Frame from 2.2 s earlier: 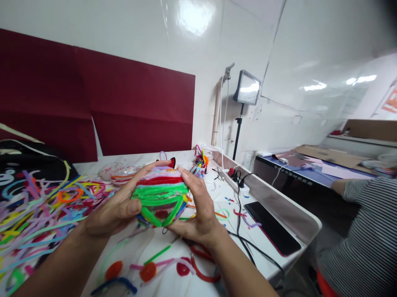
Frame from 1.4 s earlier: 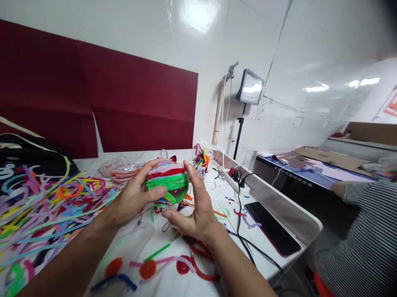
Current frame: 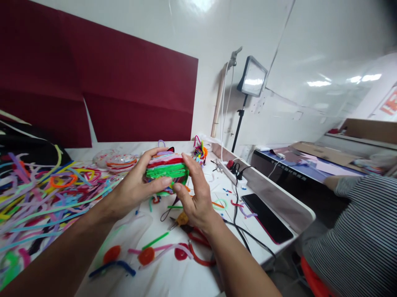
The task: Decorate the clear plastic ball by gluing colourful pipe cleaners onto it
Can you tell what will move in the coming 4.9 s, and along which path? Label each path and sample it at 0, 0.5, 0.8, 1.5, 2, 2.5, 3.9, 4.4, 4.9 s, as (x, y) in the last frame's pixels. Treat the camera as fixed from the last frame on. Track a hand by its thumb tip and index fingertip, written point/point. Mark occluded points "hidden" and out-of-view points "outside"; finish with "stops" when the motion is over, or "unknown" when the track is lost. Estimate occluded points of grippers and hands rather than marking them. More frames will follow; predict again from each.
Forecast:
ball half with green, red and lilac pipe cleaner rings: (166, 163) (163, 155) (162, 153) (166, 158) (163, 163) (163, 163) (167, 158) (168, 159) (163, 163)
ball half with colourful pipe cleaner eyes: (167, 183) (158, 179) (159, 175) (168, 182) (168, 189) (167, 188) (176, 180) (180, 176) (190, 172)
left hand: (172, 179)/(167, 150) (148, 158)/(159, 158) (147, 160)/(158, 156) (153, 159)/(166, 151) (149, 170)/(166, 148) (154, 171)/(167, 155) (158, 159)/(169, 150) (160, 160)/(174, 154) (149, 156)/(166, 149)
right hand: (175, 187)/(183, 157) (160, 199)/(185, 155) (153, 201)/(185, 159) (159, 197)/(196, 163) (155, 204)/(194, 168) (155, 205)/(194, 167) (160, 197)/(197, 162) (161, 190)/(193, 160) (172, 185)/(196, 160)

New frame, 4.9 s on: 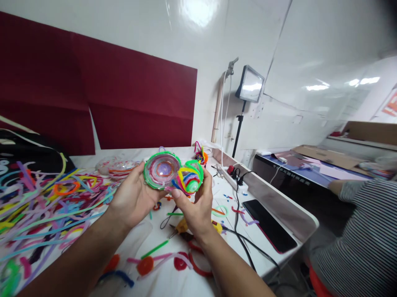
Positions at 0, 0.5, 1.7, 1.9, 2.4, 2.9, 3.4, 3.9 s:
ball half with green, red and lilac pipe cleaner rings: (163, 170) (163, 169) (172, 178) (171, 177) (170, 177) (171, 179) (170, 178) (169, 174)
left hand: (149, 163)/(166, 156) (149, 162)/(166, 154) (171, 171)/(177, 168) (170, 172)/(176, 167) (172, 172)/(175, 163) (172, 174)/(181, 166) (174, 175)/(179, 171) (174, 175)/(175, 165)
right hand: (171, 192)/(195, 167) (172, 193)/(193, 165) (182, 178)/(192, 164) (180, 179)/(192, 165) (179, 181)/(189, 166) (183, 176)/(188, 167) (175, 186)/(187, 164) (177, 185)/(191, 160)

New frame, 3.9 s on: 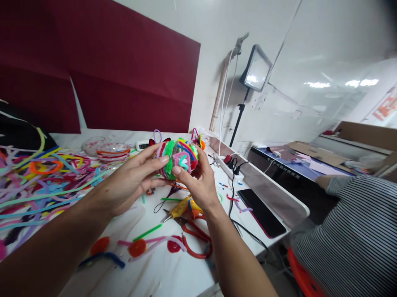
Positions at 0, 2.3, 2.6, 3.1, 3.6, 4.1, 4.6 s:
ball half with green, red and lilac pipe cleaner rings: (165, 156) (164, 151) (165, 148) (163, 148) (163, 144) (159, 132) (165, 158)
ball half with colourful pipe cleaner eyes: (184, 158) (185, 154) (185, 154) (180, 158) (172, 162) (155, 153) (142, 159)
right hand: (173, 168)/(189, 144) (171, 172)/(192, 140) (169, 174)/(199, 140) (167, 176)/(200, 146) (169, 180)/(195, 153) (157, 188)/(206, 146) (154, 185)/(175, 152)

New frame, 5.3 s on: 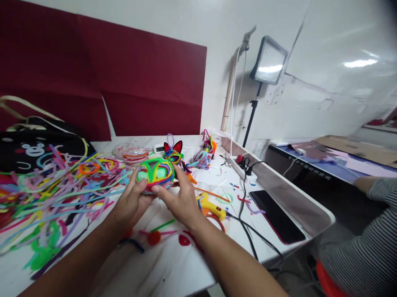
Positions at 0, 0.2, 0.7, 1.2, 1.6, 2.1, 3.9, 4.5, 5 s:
ball half with green, red and lilac pipe cleaner rings: (156, 161) (155, 160) (158, 164) (158, 168) (159, 170) (153, 168) (163, 175) stops
ball half with colourful pipe cleaner eyes: (154, 175) (155, 175) (156, 176) (156, 180) (157, 182) (153, 181) (164, 186) stops
yellow hot glue gun: (209, 205) (209, 205) (209, 205) (209, 205) (209, 205) (209, 205) (209, 205) (209, 205) (198, 204)
right hand: (152, 187)/(169, 164) (154, 189)/(170, 162) (156, 194)/(169, 160) (155, 197)/(168, 165) (155, 200)/(168, 167) (209, 192)/(209, 176) unknown

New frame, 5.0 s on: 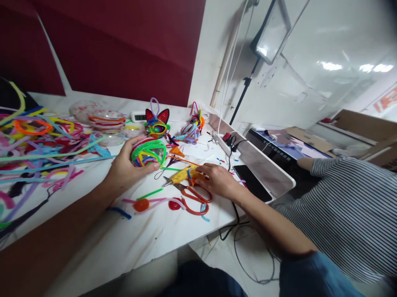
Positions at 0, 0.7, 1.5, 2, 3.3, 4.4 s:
ball half with green, red and lilac pipe cleaner rings: (148, 145) (143, 143) (141, 142) (134, 138) (156, 153) (161, 161)
ball half with colourful pipe cleaner eyes: (148, 157) (146, 158) (143, 156) (136, 152) (156, 168) (160, 175)
yellow hot glue gun: (185, 175) (187, 175) (201, 128) (188, 77) (193, 144) (196, 148)
long orange pipe cleaner: (189, 163) (189, 163) (211, 117) (197, 105) hidden (179, 145)
left hand: (158, 163)/(145, 138) (154, 161)/(144, 136) (154, 158)/(140, 132) (148, 154)/(130, 130) (160, 171)/(161, 144) (163, 178)/(168, 151)
right hand: (196, 181)/(195, 175) (199, 175)/(198, 168) (206, 143)/(211, 139) (193, 93)/(190, 97) (196, 160)/(192, 153) (201, 164)/(196, 156)

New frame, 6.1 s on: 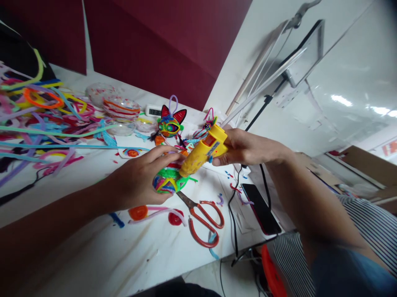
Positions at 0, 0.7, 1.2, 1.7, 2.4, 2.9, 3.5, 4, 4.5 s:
ball half with green, red and lilac pipe cleaner rings: (171, 167) (171, 165) (173, 163) (153, 132) (166, 145) (168, 148) (166, 146) (164, 138) (164, 135)
ball half with colourful pipe cleaner eyes: (169, 183) (168, 182) (169, 178) (151, 148) (162, 163) (163, 166) (161, 163) (155, 155) (156, 152)
yellow hot glue gun: (205, 151) (209, 151) (217, 152) (203, 177) (192, 191) stops
left hand: (168, 185)/(183, 158) (169, 185)/(181, 156) (170, 182)/(181, 152) (162, 157)/(154, 123) (168, 167)/(168, 135) (170, 170)/(171, 139) (167, 168)/(167, 139) (169, 165)/(162, 130) (169, 164)/(157, 123)
right hand: (212, 165)/(210, 161) (214, 167)/(207, 158) (223, 170)/(220, 170) (207, 193)/(210, 184) (177, 164)/(187, 151) (167, 159)/(183, 148) (163, 155)/(178, 149) (154, 146)/(177, 140) (153, 143)/(181, 132)

